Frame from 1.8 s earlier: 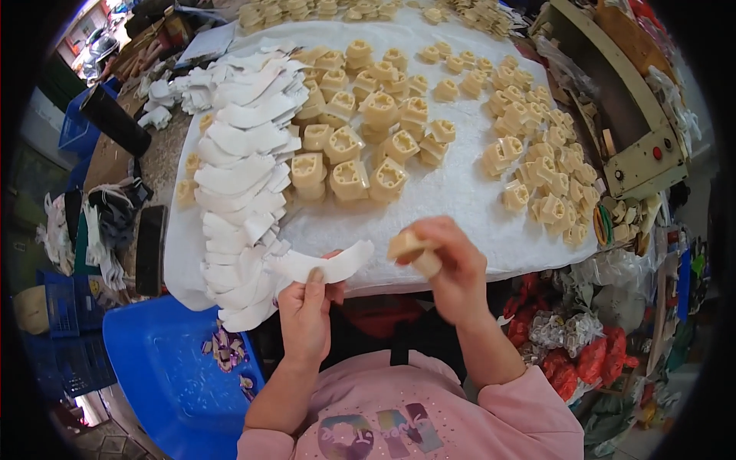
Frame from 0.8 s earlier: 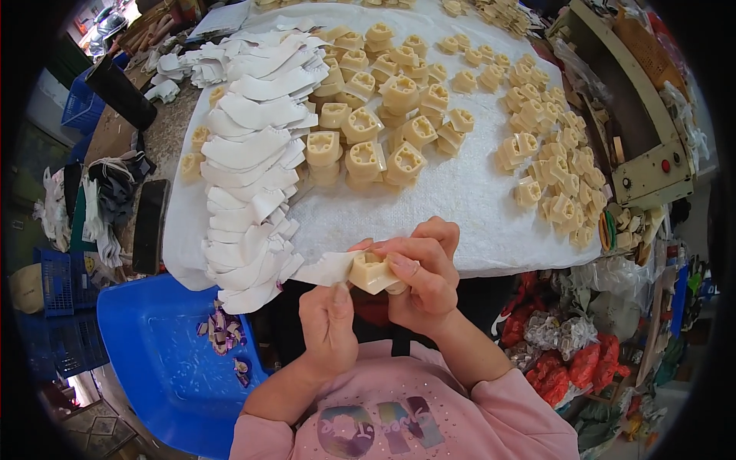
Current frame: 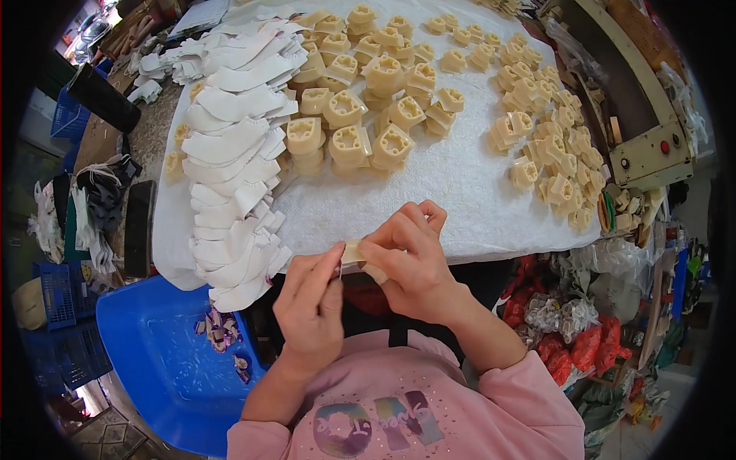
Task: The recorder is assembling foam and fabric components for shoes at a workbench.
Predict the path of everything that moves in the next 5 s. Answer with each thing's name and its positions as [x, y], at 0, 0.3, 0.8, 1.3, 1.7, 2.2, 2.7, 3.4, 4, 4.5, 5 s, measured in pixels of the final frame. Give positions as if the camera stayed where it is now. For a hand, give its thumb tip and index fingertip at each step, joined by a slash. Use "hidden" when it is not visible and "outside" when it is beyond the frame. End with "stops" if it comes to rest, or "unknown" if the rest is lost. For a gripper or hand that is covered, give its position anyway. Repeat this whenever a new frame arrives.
curved white and metallic purple fabric strip: [345, 260] [355, 282] [341, 280] [375, 267] [360, 281] [368, 290] [349, 264] [385, 269] [362, 268] [371, 283] [355, 266]
beige plastic shoe heel: [359, 254] [376, 280] [355, 270] [369, 288] [376, 271] [375, 287] [371, 268] [375, 265] [367, 280] [364, 276] [362, 272]
left hand: [343, 275]/[343, 254] [359, 275]/[356, 266] [345, 283]/[348, 283] [357, 297]/[355, 301] [366, 286]/[369, 282] [367, 291]/[356, 300] [360, 267]/[352, 256] [377, 276]/[367, 269] [360, 276]/[369, 238] [372, 298]/[368, 243] [359, 270]/[340, 226]
right hand: [371, 267]/[368, 261] [374, 284]/[367, 278] [363, 285]/[363, 269] [409, 261]/[387, 253] [402, 266]/[375, 260] [383, 285]/[369, 254] [378, 270]/[363, 239] [399, 271]/[396, 252] [365, 295]/[360, 254] [370, 287]/[362, 285] [377, 277]/[355, 250]

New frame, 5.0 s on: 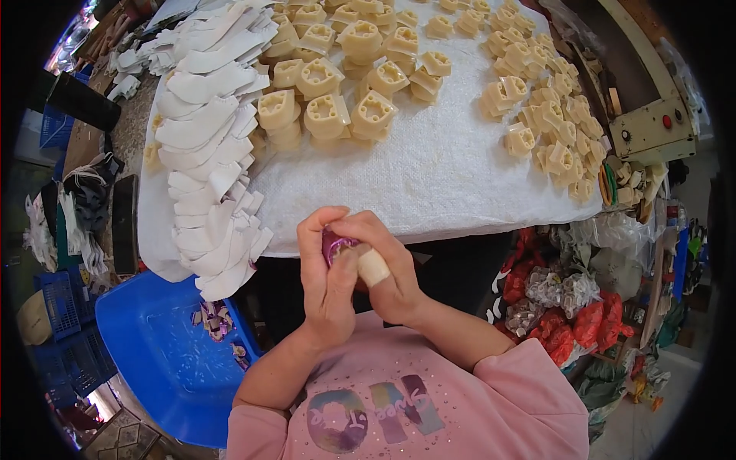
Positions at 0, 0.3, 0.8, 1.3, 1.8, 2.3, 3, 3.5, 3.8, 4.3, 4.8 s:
curved white and metallic purple fabric strip: [337, 245] [325, 238] [349, 266] [358, 273] [353, 259] [265, 279] [200, 307] [200, 307] [200, 307] hidden hidden
beige plastic shoe heel: [345, 252] [342, 242] [355, 248] [354, 259] [345, 249] [257, 274] [205, 303] [205, 303] [205, 303] hidden hidden
curved white and metallic purple fabric strip: hidden hidden hidden hidden hidden hidden hidden [198, 205] [175, 221] [292, 214] [328, 150]
beige plastic shoe heel: [374, 114] [374, 114] [374, 114] [374, 114] [374, 114] [374, 114] [374, 114] [374, 114] [374, 114] [374, 114] [388, 137]
left hand: [341, 249]/[321, 204] [318, 253]/[305, 191] [350, 264]/[339, 224] [363, 263]/[340, 241] [363, 246]/[331, 230] [278, 272]/[234, 262] [232, 280]/[219, 269] [241, 278]/[234, 261] [239, 278]/[222, 254] [270, 218]/[306, 195] [313, 160]/[323, 146]
right hand: [360, 256]/[335, 228] [352, 246]/[357, 205] [369, 212]/[356, 225] [369, 235]/[354, 235] [364, 226]/[341, 218] [299, 236]/[281, 209] [244, 224]/[231, 219] [216, 231]/[210, 209] [232, 206]/[226, 171] [405, 151]/[407, 110] [377, 148]/[377, 113]

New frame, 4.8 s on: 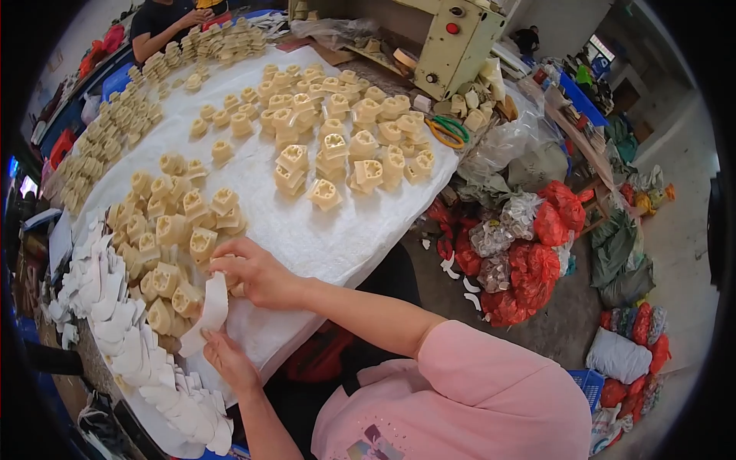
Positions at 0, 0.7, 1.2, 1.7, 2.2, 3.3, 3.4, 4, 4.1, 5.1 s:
curved white and metallic purple fabric strip: [212, 313] [227, 308] [228, 311] [217, 326] [223, 353] [227, 391] [228, 394] [240, 379] [241, 379] [251, 385]
beige plastic shoe heel: [233, 279] [249, 269] [261, 261] [273, 264] [315, 264] [246, 382] [245, 382] [243, 368] [244, 368] [269, 378]
left hand: [205, 329]/[210, 310] [218, 322]/[228, 304] [225, 323]/[233, 305] [204, 337]/[213, 316] [213, 358]/[225, 337] [233, 394]/[242, 362] [234, 396]/[240, 362] [237, 384]/[238, 374] [240, 382]/[238, 373] [269, 373]/[262, 377]
right hand: [236, 289]/[213, 272] [243, 293]/[240, 276] [271, 277]/[260, 266] [277, 272]/[273, 263] [317, 271]/[304, 254] [261, 371]/[238, 372] [259, 369]/[237, 370] [273, 362]/[260, 366] [275, 361]/[262, 366] [284, 374]/[267, 376]

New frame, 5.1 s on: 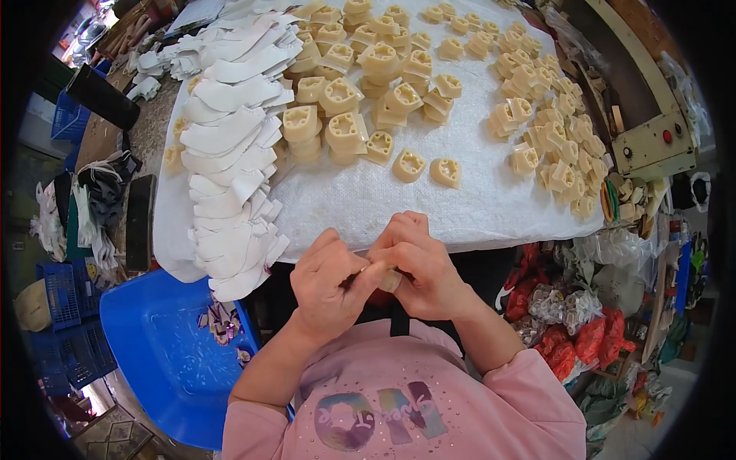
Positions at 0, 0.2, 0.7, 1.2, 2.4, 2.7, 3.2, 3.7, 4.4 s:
curved white and metallic purple fabric strip: [349, 262] [350, 264] [394, 250] [370, 255] [327, 246] [340, 251] [377, 247] [339, 253] [326, 245]
beige plastic shoe heel: [377, 270] [363, 256] [384, 273] [380, 250] [340, 244] [353, 247] [366, 241] [336, 268] [334, 260]
left hand: [377, 264]/[370, 263] [351, 263]/[357, 260] [368, 280]/[370, 279] [372, 266]/[376, 258] [327, 242]/[321, 241] [350, 247]/[340, 247] [339, 273]/[333, 246] [324, 258]/[331, 215] [307, 245]/[310, 202]
right hand: [383, 276]/[376, 266] [371, 279]/[371, 260] [419, 253]/[398, 239] [400, 259]/[382, 243] [356, 252]/[364, 241] [363, 249]/[375, 247] [371, 264]/[365, 221] [356, 275]/[349, 247] [353, 272]/[324, 242]

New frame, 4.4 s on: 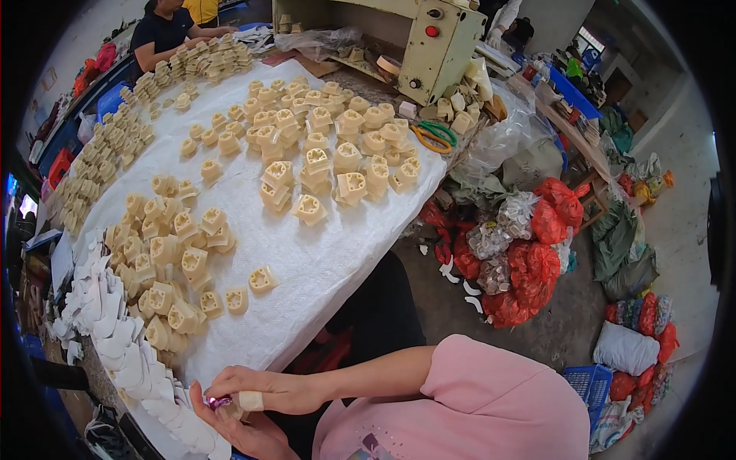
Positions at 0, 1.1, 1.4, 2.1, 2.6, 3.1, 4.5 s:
curved white and metallic purple fabric strip: [219, 402] [242, 405] [243, 415] [236, 409] [216, 456] outside outside
beige plastic shoe heel: [231, 407] [239, 394] [234, 406] [228, 408] [213, 459] outside outside
curved white and metallic purple fabric strip: hidden hidden hidden hidden [170, 405] [170, 405] [200, 416]
left hand: [210, 410]/[196, 381] [263, 396]/[233, 380] [269, 398]/[236, 386] [264, 384]/[232, 395] [236, 438]/[213, 450] outside [208, 431]/[202, 409]
right hand: [237, 410]/[214, 403] [238, 371]/[246, 379] [245, 385]/[250, 383] [245, 374]/[233, 384] [232, 402]/[211, 398] [201, 398]/[184, 403] [210, 405]/[195, 408]

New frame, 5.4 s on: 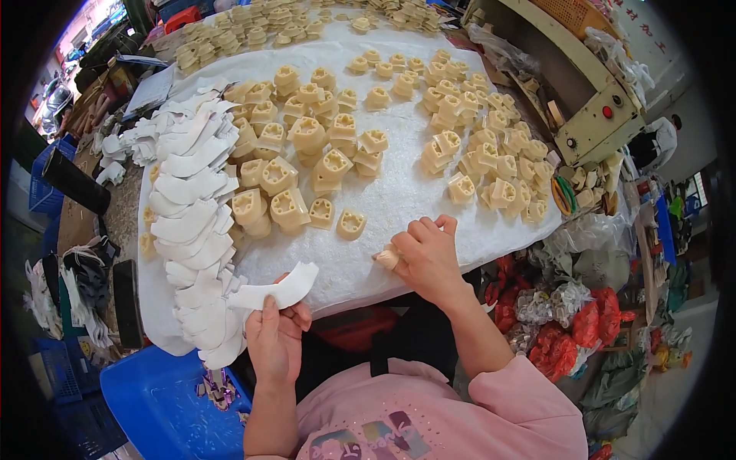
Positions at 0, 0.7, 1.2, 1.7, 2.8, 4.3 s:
beige plastic shoe heel: [393, 252] [309, 325] [302, 332] [300, 315] [324, 335] [315, 325]
curved white and metallic purple fabric strip: [276, 292] [272, 309] [267, 329] [277, 316] hidden [327, 330]
left hand: [268, 297]/[289, 279] [272, 315]/[288, 291] [282, 332]/[299, 302] [273, 328]/[279, 309] [320, 319]/[308, 328] [314, 334]/[306, 334]
right hand: [394, 254]/[396, 248] [319, 321]/[317, 306] [319, 320]/[309, 318] [314, 313]/[311, 311] [332, 335]/[321, 329] [334, 320]/[323, 305]

